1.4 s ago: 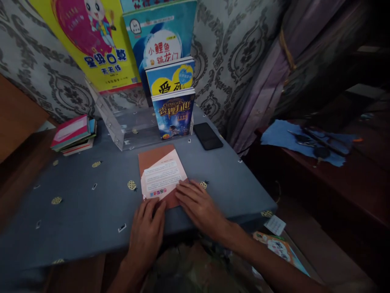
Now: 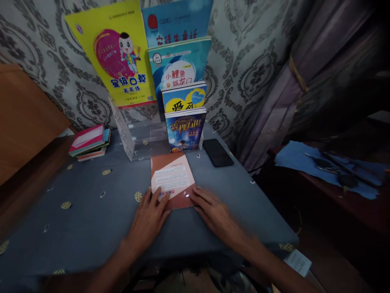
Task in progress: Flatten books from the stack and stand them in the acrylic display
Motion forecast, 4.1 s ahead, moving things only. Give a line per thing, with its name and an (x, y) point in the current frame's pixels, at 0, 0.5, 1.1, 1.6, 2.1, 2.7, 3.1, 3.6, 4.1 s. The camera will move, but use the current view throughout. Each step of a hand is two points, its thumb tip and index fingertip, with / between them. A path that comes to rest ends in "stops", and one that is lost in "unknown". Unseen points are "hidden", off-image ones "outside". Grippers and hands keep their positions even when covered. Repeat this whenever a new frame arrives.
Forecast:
left hand: (167, 208)/(169, 194) (161, 170)/(161, 165) (160, 165)/(162, 161) (162, 167)/(164, 162) (162, 169)/(167, 165) (177, 172)/(181, 166) (184, 168)/(187, 162) (192, 190)/(196, 186) (199, 203)/(195, 195)
right hand: (197, 204)/(187, 195) (171, 177)/(167, 170) (180, 164)/(179, 156) (180, 165)/(179, 160) (182, 167)/(178, 163) (190, 156)/(183, 153) stops

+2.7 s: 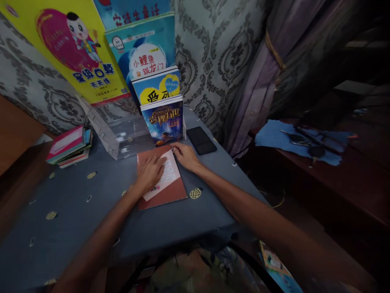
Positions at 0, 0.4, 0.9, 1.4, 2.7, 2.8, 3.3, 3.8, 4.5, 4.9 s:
orange-brown picture puzzle book: (160, 176) (160, 176) (161, 174) (159, 176) (148, 183) (148, 183) (147, 183) (147, 182) (157, 175) (156, 175)
left hand: (163, 165)/(167, 158) (169, 161)/(172, 154) (177, 181)/(181, 177) (185, 193)/(182, 185) (170, 165)/(165, 170) (170, 165)/(165, 170) (167, 169)/(163, 170) (162, 173)/(164, 164) (167, 165)/(164, 157) (164, 164)/(163, 156)
right hand: (174, 148)/(168, 145) (174, 150)/(167, 147) (174, 152)/(167, 148) (175, 151)/(168, 148) (176, 147)/(169, 145) (176, 146)/(170, 144) (170, 155)/(166, 154) (169, 157)/(168, 157) (168, 151)/(164, 148) (169, 158)/(165, 154)

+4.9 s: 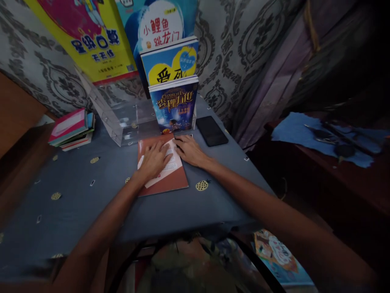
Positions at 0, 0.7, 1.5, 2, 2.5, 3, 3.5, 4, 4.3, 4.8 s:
orange-brown picture puzzle book: (161, 164) (160, 162) (160, 163) (159, 164) (159, 166) (158, 166) (156, 164) (146, 141) (150, 166) (158, 170)
left hand: (170, 154)/(169, 145) (178, 186)/(180, 178) (173, 179)/(178, 173) (149, 160)/(145, 151) unknown
right hand: (175, 147)/(171, 143) (178, 171)/(173, 158) (178, 186)/(172, 158) (178, 188)/(172, 157) (178, 189)/(172, 158) (176, 184)/(171, 156) (171, 158)/(170, 139) (173, 151)/(166, 150) (177, 158)/(166, 156) (177, 161)/(169, 161)

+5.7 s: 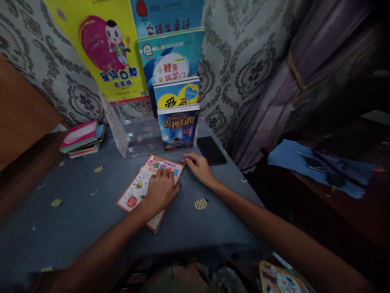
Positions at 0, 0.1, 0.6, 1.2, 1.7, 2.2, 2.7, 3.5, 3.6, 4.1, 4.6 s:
orange-brown picture puzzle book: (151, 190) (151, 191) (151, 191) (152, 191) (155, 192) (153, 191) (158, 179) stops
left hand: (176, 183)/(171, 176) (176, 182)/(171, 178) (176, 180)/(172, 180) (174, 176)/(173, 170) (158, 164)/(157, 158) (151, 178)/(155, 169) (151, 172)/(151, 164) (156, 176)/(160, 171) (164, 186)/(166, 180) (172, 204)/(175, 197) (171, 206)/(176, 197)
right hand: (185, 159)/(180, 157) (186, 158)/(180, 156) (188, 159)/(182, 155) (186, 166)/(180, 163) (185, 166)/(180, 165) (180, 172)/(174, 173) (171, 163)/(166, 159) (172, 189)/(165, 182) (174, 188)/(166, 183) (177, 186)/(169, 186) (172, 202)/(167, 191)

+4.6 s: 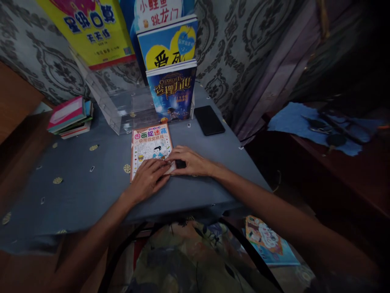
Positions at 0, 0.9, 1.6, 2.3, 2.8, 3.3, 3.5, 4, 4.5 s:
orange-brown picture puzzle book: (152, 152) (153, 152) (154, 154) (156, 154) (146, 149) (142, 152) (145, 151) (149, 148) (144, 141)
left hand: (168, 175)/(173, 168) (162, 181)/(163, 159) (148, 149)/(143, 138) (137, 136)/(138, 136) (117, 129)/(127, 132) unknown
right hand: (169, 172)/(163, 163) (170, 179)/(160, 160) (158, 158)/(158, 144) (159, 139)/(164, 125) (154, 125)/(150, 134) (158, 145)/(153, 137) (161, 144)/(159, 143) (163, 145)/(161, 137) (163, 133)/(157, 134)

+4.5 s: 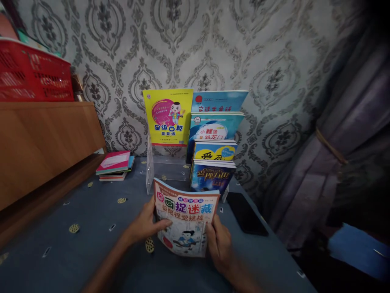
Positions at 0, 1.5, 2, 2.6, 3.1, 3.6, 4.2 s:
orange-brown picture puzzle book: (184, 221) (168, 133) (169, 133) (168, 138) (169, 137) (169, 137) (167, 139)
left hand: (171, 222)/(169, 196) (155, 138)/(150, 125) unknown
right hand: (206, 221)/(196, 217) (183, 136)/(183, 138) (184, 134)/(181, 130) (183, 156)/(173, 145) (177, 159)/(170, 150) (177, 163)/(169, 153) (173, 190)/(166, 180)

